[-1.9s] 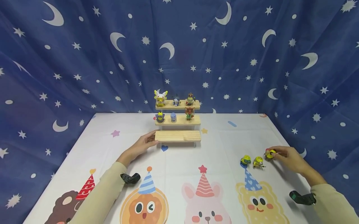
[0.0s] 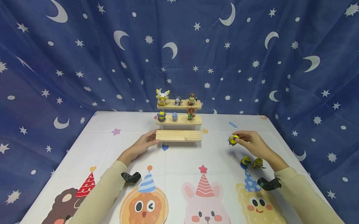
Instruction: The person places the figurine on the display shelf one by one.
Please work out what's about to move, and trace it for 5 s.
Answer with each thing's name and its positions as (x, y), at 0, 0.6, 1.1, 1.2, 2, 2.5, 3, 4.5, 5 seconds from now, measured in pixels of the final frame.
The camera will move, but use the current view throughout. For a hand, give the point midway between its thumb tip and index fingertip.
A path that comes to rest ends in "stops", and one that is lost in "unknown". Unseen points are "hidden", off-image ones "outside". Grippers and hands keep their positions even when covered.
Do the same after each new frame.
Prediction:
yellow minion figurine with dark outfit: (233, 140) (225, 141) (218, 142) (216, 142) (201, 141) (189, 138) (176, 134) (161, 132) (161, 132)
right hand: (233, 137) (225, 138) (218, 140) (216, 140) (200, 139) (188, 135) (176, 131) (158, 130) (159, 129)

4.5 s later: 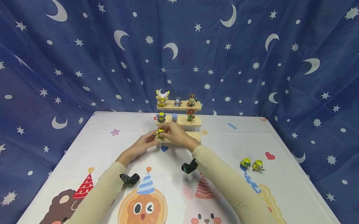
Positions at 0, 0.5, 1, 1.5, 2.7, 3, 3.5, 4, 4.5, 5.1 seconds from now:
yellow minion figurine with green outfit: (246, 162) (246, 162) (246, 162) (246, 162) (246, 162) (246, 162) (246, 162) (246, 163) (241, 156) (225, 145)
right hand: (158, 131) (159, 130) (171, 127) (191, 132) (235, 143) (240, 150) (245, 159) (244, 161) (239, 153) (223, 143)

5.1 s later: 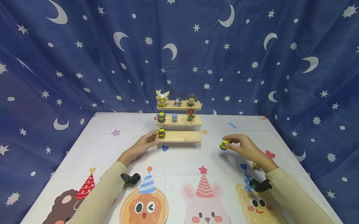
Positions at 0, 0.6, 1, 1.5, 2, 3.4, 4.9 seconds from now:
yellow minion figurine with green outfit: (224, 144) (210, 136) (202, 134) (189, 132) (177, 132) stops
right hand: (223, 142) (210, 134) (201, 131) (188, 130) (176, 129) (172, 130) (173, 130)

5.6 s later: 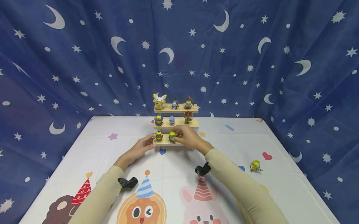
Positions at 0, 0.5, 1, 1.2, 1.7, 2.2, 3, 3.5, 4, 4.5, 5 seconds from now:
yellow minion figurine with tan outfit: (255, 166) (255, 166) (255, 166) (255, 166) (255, 166) (255, 166) (255, 166) (255, 166) (256, 164) (250, 155) (231, 142)
right hand: (170, 135) (170, 135) (176, 134) (181, 134) (201, 138) (228, 142) (251, 151) (255, 162) (255, 163) (249, 153) (231, 140)

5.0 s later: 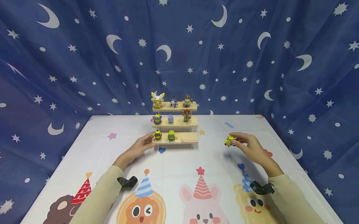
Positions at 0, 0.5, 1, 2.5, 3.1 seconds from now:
yellow minion figurine with tan outfit: (229, 141) (213, 132) (197, 131) (187, 134) (188, 134)
right hand: (230, 138) (213, 130) (198, 129) (186, 131) (192, 128)

